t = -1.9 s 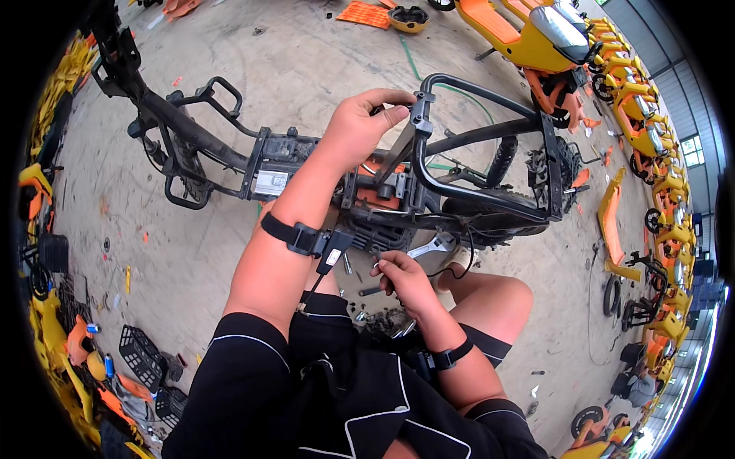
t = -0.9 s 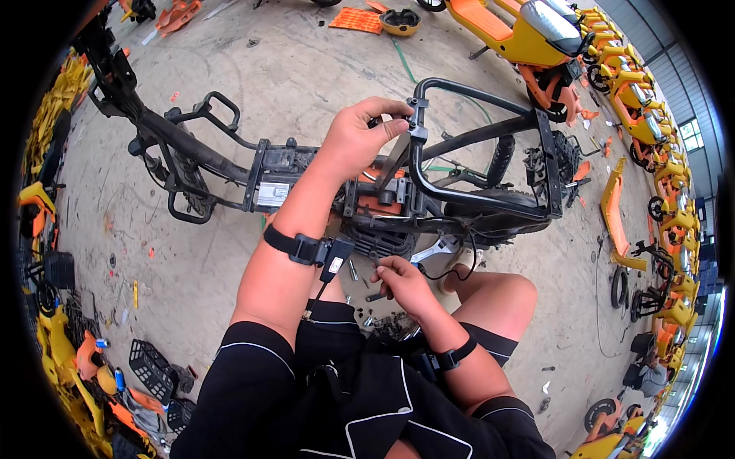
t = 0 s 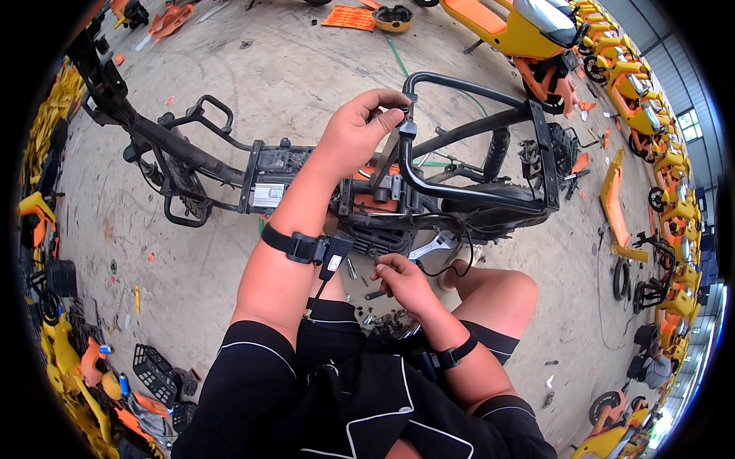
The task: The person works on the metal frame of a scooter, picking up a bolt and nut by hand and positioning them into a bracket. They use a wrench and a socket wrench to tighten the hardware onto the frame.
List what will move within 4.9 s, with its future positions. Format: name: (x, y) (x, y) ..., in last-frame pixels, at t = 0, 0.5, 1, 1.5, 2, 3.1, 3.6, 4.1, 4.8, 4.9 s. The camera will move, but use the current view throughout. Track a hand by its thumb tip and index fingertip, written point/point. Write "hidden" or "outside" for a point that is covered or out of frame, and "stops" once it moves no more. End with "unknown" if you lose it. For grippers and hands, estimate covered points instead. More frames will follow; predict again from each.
dark offset ring wrench: (380, 266) (380, 265) (378, 265) (378, 265) (378, 265) (375, 266) (375, 267) (380, 263) (387, 257) (402, 243)
left hand: (402, 114)/(408, 104) (406, 116)/(412, 108) (399, 113)/(409, 103) (406, 116)/(412, 107) (401, 115)/(412, 106) (408, 114)/(415, 106) (409, 118)/(416, 107) (407, 118)/(413, 113) (368, 84)/(382, 86) (373, 90)/(384, 94)

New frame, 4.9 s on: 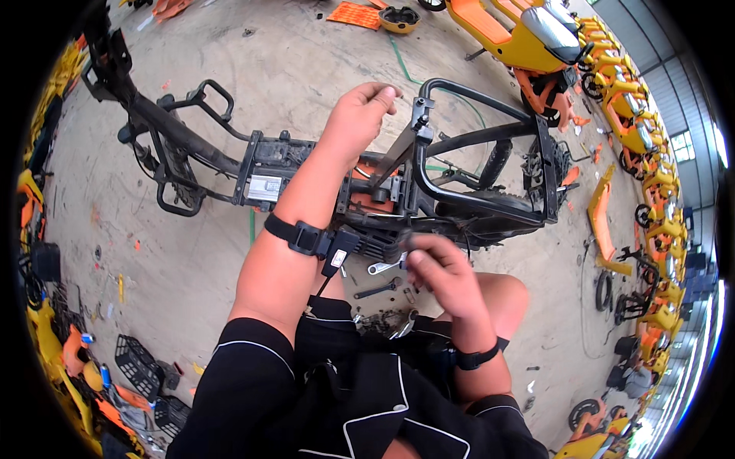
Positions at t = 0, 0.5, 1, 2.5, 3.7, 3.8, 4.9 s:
dark offset ring wrench: (408, 246) (455, 114) (444, 117) (445, 113) (443, 119) (440, 122) (437, 133)
left hand: (392, 91)/(401, 96) (411, 129)/(422, 136) (413, 131)/(432, 136) (414, 133)/(428, 137) (415, 129)/(420, 139) (415, 130)/(422, 138) (413, 131)/(430, 137)
right hand: (417, 256)/(407, 246) (441, 123)/(443, 105) (436, 120)/(450, 118) (422, 114)/(451, 129) (430, 119)/(447, 113) (429, 119)/(443, 109) (431, 119)/(446, 126)

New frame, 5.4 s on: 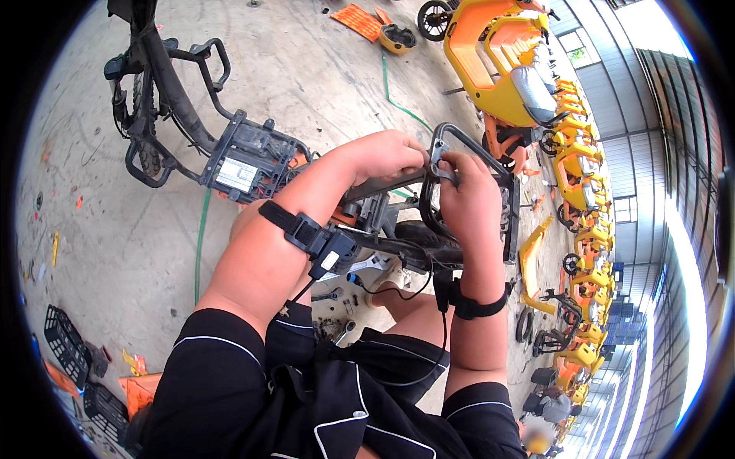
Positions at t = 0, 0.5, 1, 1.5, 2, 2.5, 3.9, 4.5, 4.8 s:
right hand: (444, 165)/(449, 158) (439, 156)/(459, 166) (439, 161)/(454, 168) (437, 167)/(451, 169) (442, 169)/(449, 166) (436, 156)/(453, 168) (459, 181)/(459, 174) (465, 177)/(458, 156) (466, 191)/(459, 164)

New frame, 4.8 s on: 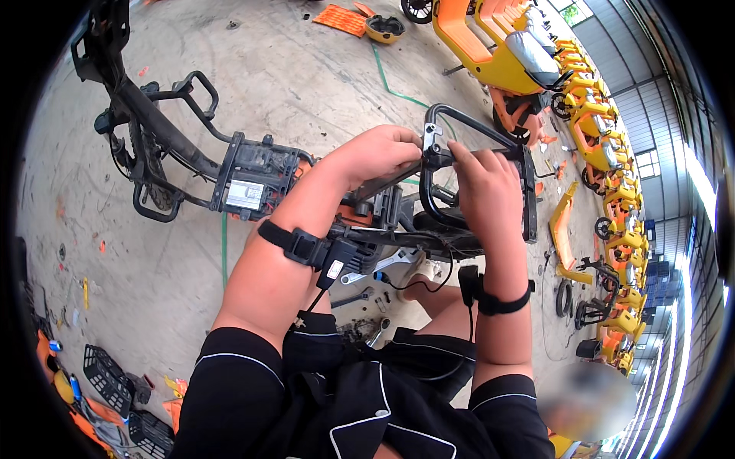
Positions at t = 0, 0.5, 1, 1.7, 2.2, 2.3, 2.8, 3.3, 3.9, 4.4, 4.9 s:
dark offset ring wrench: (450, 154) (437, 174) (380, 131) (471, 152) (429, 174) (432, 160) (440, 113) (469, 170) (386, 89) (472, 130) (462, 169)
left hand: (420, 155)/(426, 160) (408, 147)/(418, 150) (402, 152)/(409, 144) (415, 143)/(419, 139) (408, 146)/(412, 142) (408, 150)/(414, 142) (408, 148)/(413, 143) (403, 153)/(409, 147) (409, 148)/(409, 141) (409, 151)/(413, 145) (403, 155)/(407, 150)
right hand: (469, 173)/(456, 146) (437, 222)/(427, 213) (368, 153)/(382, 136) (491, 158)/(496, 158) (408, 216)/(418, 209) (382, 189)/(402, 178) (436, 89)/(446, 92) (490, 196)/(491, 186) (364, 97)/(387, 95) (489, 137)/(498, 149) (473, 198)/(479, 180)

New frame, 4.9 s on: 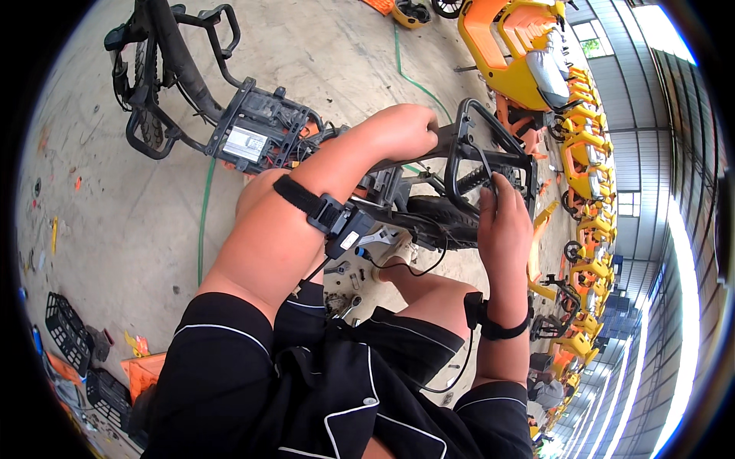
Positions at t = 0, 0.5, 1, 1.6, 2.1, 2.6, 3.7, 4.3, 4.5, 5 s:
dark offset ring wrench: (485, 164) (475, 166) (480, 166) (480, 158) (480, 169) (477, 164) (486, 171) (476, 163) (457, 134) (477, 160)
small metal bolt: (469, 139) (467, 138) (472, 141) (471, 140) (468, 140) (467, 139) (494, 147) (485, 144) (481, 143) (460, 140)
left hand: (428, 137)/(430, 133) (434, 131)/(434, 125) (441, 144)/(430, 144) (447, 139)/(445, 143) (454, 162)/(441, 174) (474, 194)/(464, 197) (451, 172)/(437, 179) (452, 170)/(460, 175) (451, 181)/(442, 185) (450, 171)/(428, 187)
right hand: (489, 193)/(497, 178) (465, 200)/(485, 185) (473, 192)/(482, 179) (474, 202)/(471, 196) (498, 200)/(470, 209) (481, 186)/(459, 198) (459, 191)/(461, 190) (453, 189)/(467, 163) (464, 185)/(479, 153) (497, 175)/(486, 168)

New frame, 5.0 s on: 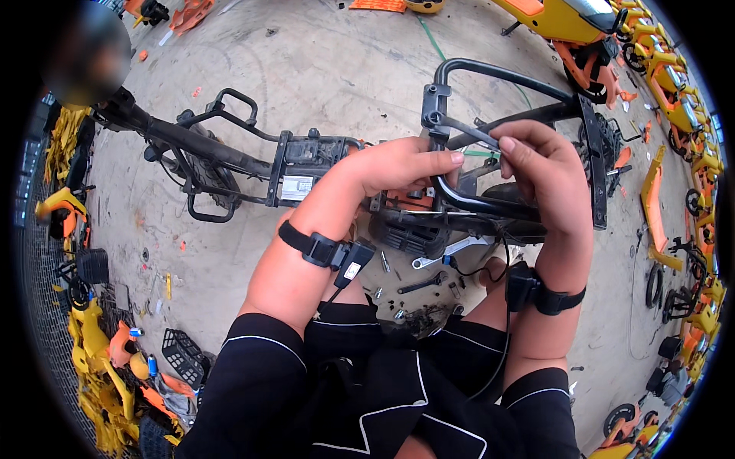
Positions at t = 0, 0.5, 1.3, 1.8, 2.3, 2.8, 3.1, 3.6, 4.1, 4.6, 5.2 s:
dark offset ring wrench: (473, 132) (468, 125) (486, 105) (474, 102) (450, 103) hidden hidden hidden hidden hidden hidden
left hand: (459, 157)/(449, 183) (394, 85)/(398, 103) (415, 85)/(409, 86) (419, 81)/(413, 80) (400, 80)/(404, 90) (418, 149)/(434, 156) (427, 129)/(454, 139) (460, 137)/(453, 136) (460, 135)/(453, 136) (463, 137)/(455, 141) (494, 146)/(477, 143)
right hand: (506, 140)/(495, 136) (496, 131)/(491, 138) (516, 94)/(499, 94) (497, 94)/(505, 92) (447, 115)/(476, 113) (446, 109)/(479, 115) (456, 106)/(491, 120) (455, 98)/(493, 120) (443, 110)/(493, 125) (455, 96)/(492, 119) (459, 188)/(461, 160)

